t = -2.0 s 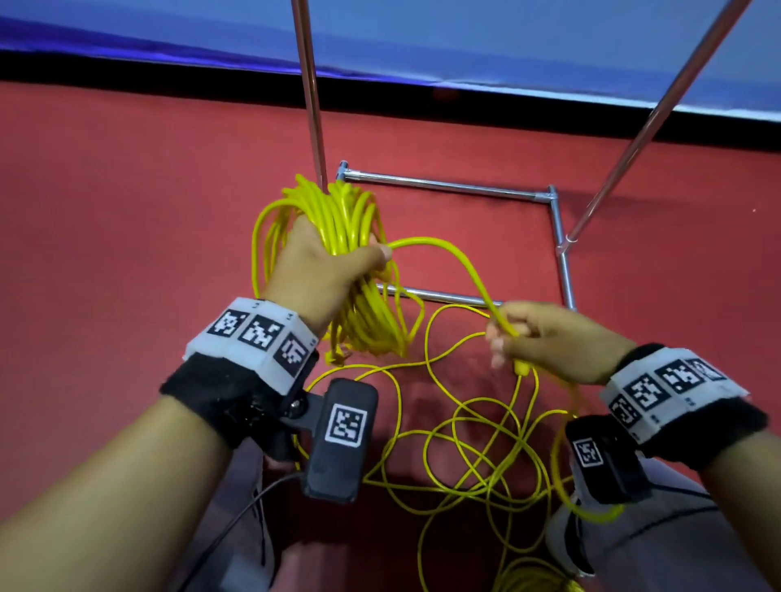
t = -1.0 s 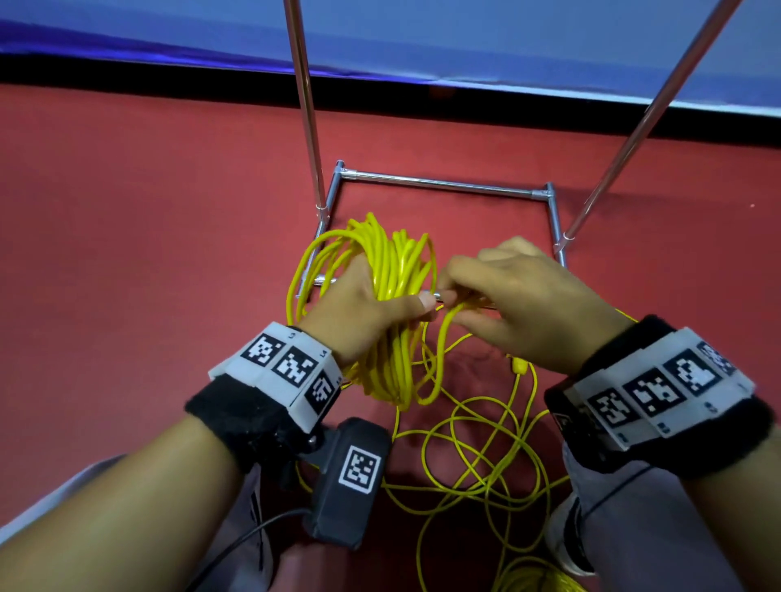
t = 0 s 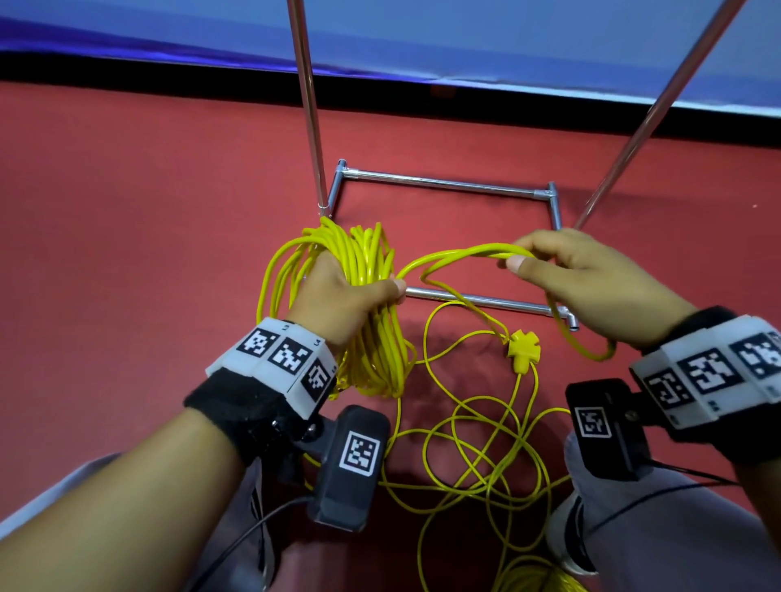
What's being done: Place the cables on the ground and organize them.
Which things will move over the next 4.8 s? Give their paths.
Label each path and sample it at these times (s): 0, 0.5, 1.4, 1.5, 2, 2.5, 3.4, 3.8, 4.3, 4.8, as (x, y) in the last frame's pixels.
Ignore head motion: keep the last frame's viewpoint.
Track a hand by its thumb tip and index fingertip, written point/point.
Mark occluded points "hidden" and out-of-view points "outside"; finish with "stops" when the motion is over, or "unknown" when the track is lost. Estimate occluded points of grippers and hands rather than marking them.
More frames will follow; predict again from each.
long yellow cable, partly coiled: (369, 281) (378, 317) (361, 298) (361, 299) (351, 306) (378, 317) (363, 307) (365, 323) (371, 314) (362, 307)
left hand: (420, 281)/(372, 279) (408, 289)/(387, 300) (374, 256)/(373, 262) (379, 256)/(378, 259) (384, 275)/(390, 248) (414, 282)/(415, 269) (400, 268)/(390, 269) (407, 302)/(394, 300) (413, 271)/(402, 288) (405, 264)/(387, 281)
right hand: (506, 259)/(499, 268) (496, 256)/(490, 228) (497, 312)/(463, 266) (473, 307)/(457, 278) (535, 241)/(508, 239) (451, 268)/(448, 263) (487, 328)/(493, 315) (485, 256)/(459, 242) (478, 294)/(471, 292) (488, 219)/(462, 232)

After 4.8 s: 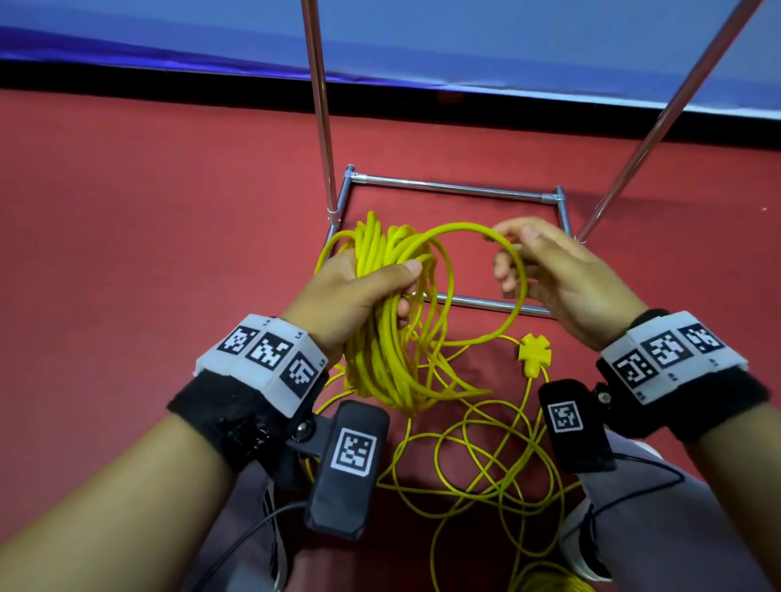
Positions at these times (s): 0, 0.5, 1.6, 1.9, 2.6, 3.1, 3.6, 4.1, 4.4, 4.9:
long yellow cable, partly coiled: (384, 311) (401, 337) (403, 339) (398, 328) (404, 337) (398, 330) (388, 312) (392, 310) (404, 293) (398, 313)
left hand: (428, 269)/(410, 286) (445, 316)/(431, 298) (440, 330)/(437, 316) (440, 310)/(428, 297) (421, 333)/(436, 325) (415, 322)/(436, 311) (415, 299)/(421, 269) (430, 272)/(428, 271) (446, 321)/(438, 291) (432, 247)/(435, 278)
right hand: (510, 224)/(483, 237) (500, 198)/(476, 216) (459, 222)/(449, 221) (464, 234)/(457, 234) (477, 276)/(472, 275) (478, 290)/(470, 280) (491, 315)/(494, 319) (479, 294)/(465, 280) (490, 284)/(489, 286) (498, 293)/(486, 292)

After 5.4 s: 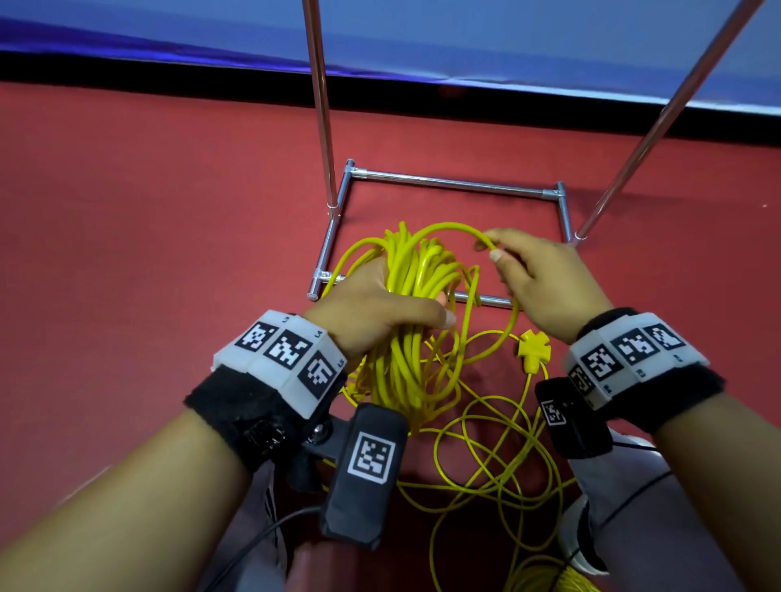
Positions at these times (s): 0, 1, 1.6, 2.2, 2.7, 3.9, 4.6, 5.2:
long yellow cable, partly coiled: (409, 336) (396, 310) (403, 275) (377, 289) (384, 295) (390, 302) (392, 297) (430, 301)
left hand: (453, 322)/(437, 299) (424, 232)/(421, 276) (439, 296)/(435, 277) (419, 257)/(380, 265) (421, 262)/(415, 253) (441, 257)/(411, 265) (391, 221)/(416, 263) (482, 326)/(468, 288)
right hand: (492, 251)/(473, 245) (478, 328)/(471, 297) (471, 313)/(458, 306) (473, 367)/(471, 361) (538, 286)/(535, 286) (533, 246)/(526, 245) (502, 334)/(501, 348) (451, 329)/(498, 283)

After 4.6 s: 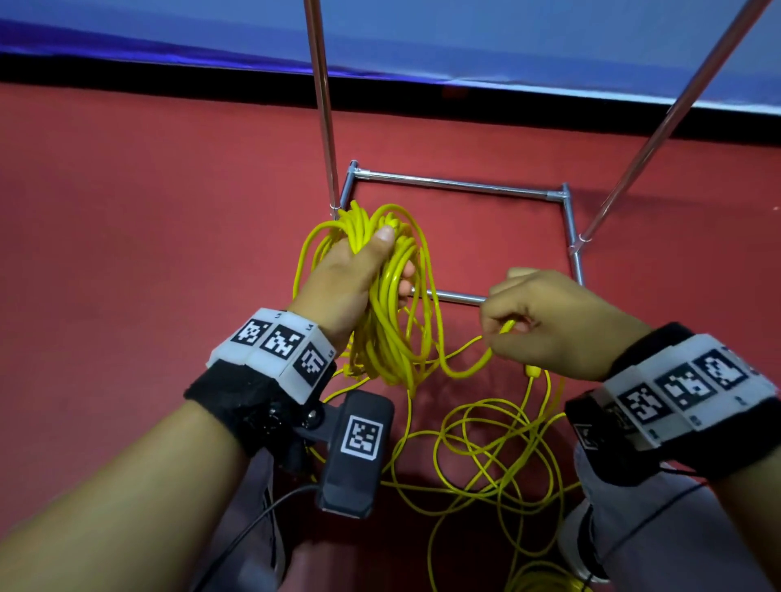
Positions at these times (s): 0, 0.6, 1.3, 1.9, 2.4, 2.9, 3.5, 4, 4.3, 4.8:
long yellow cable, partly coiled: (387, 299) (424, 304) (406, 331) (414, 332) (411, 330) (412, 334) (408, 313) (415, 301) (417, 285) (384, 301)
left hand: (386, 223)/(411, 266) (476, 329)/(463, 291) (456, 309)/(440, 283) (455, 299)/(451, 307) (462, 290)/(452, 302) (465, 307)/(448, 308) (451, 273)/(435, 286) (466, 324)/(442, 301) (457, 297)/(437, 285) (418, 260)/(401, 266)
right hand: (496, 338)/(496, 352) (446, 333)/(492, 286) (497, 301)/(496, 289) (471, 273)/(478, 269) (473, 269)/(463, 276) (481, 249)/(479, 243) (486, 311)/(484, 313) (473, 240)/(462, 242) (485, 261)/(463, 260) (443, 376)/(443, 377)

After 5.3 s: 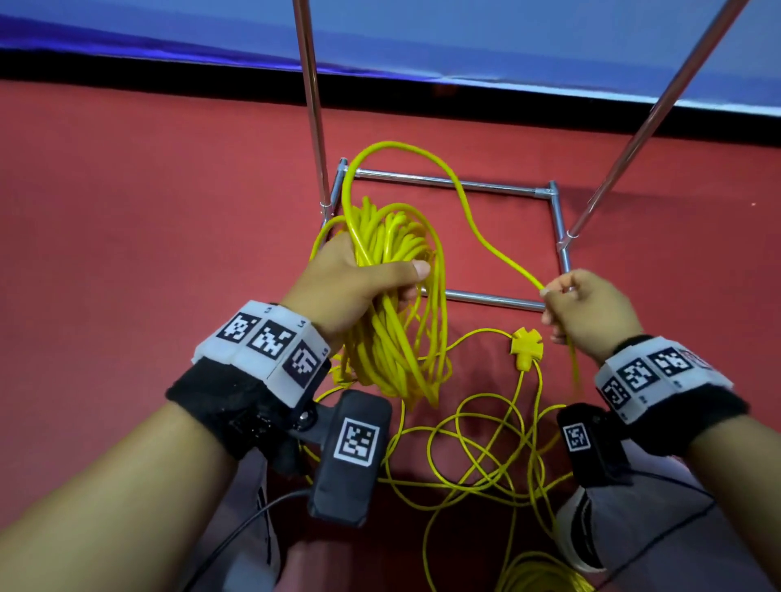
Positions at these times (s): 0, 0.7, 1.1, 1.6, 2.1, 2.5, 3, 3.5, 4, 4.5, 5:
long yellow cable, partly coiled: (388, 305) (388, 291) (400, 267) (436, 294) (386, 302) (397, 308) (430, 314) (430, 296) (460, 328) (454, 330) (423, 321)
left hand: (426, 269)/(411, 275) (435, 252)/(418, 227) (435, 288)/(423, 250) (471, 326)/(456, 287) (433, 277)/(409, 262) (437, 278)/(421, 263) (454, 248)/(456, 280) (462, 335)/(465, 293) (436, 380)/(458, 357) (460, 391)/(459, 350) (441, 304)/(433, 297)
right hand: (547, 291)/(545, 298) (490, 382)/(444, 372) (469, 351)/(461, 336) (459, 303)/(490, 260) (527, 293)/(500, 296) (472, 370)/(453, 390) (448, 326)/(495, 287) (445, 301)/(478, 261) (484, 360)/(440, 271) (486, 348)/(455, 301) (496, 314)/(503, 288)

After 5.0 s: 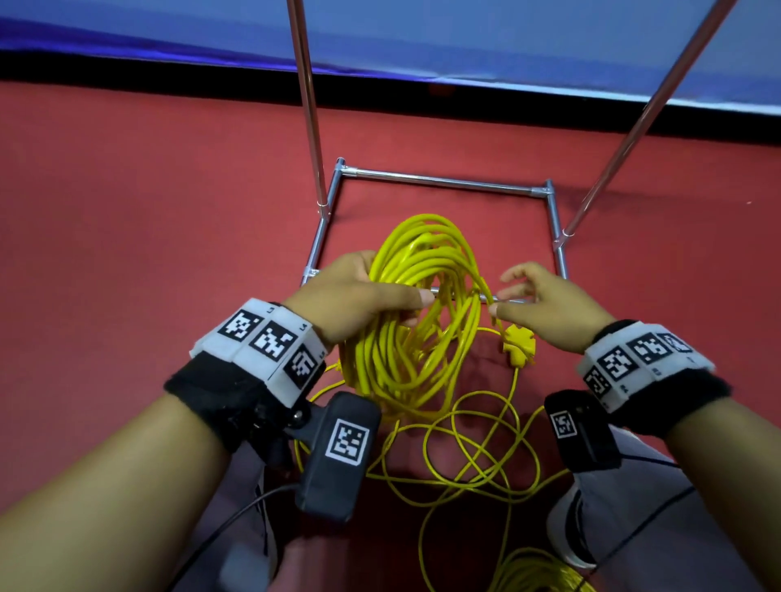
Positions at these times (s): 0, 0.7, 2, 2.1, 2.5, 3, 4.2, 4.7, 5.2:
long yellow cable, partly coiled: (415, 317) (402, 289) (382, 276) (380, 279) (405, 278) (388, 291) (360, 287) (379, 305) (409, 295)
left hand: (431, 300)/(423, 293) (415, 256)/(405, 257) (410, 233)/(393, 237) (413, 241)/(391, 244) (438, 299)/(429, 270) (419, 265)/(402, 247) (372, 242)/(366, 254) (415, 271)/(393, 269) (442, 316)/(435, 277)
right hand: (488, 311)/(495, 286) (515, 301)/(506, 306) (496, 289)/(479, 285) (481, 289)/(462, 293) (438, 279)/(449, 284) (471, 342)/(450, 336) (524, 301)/(527, 304) (538, 204)/(480, 274) (494, 241)/(483, 260)

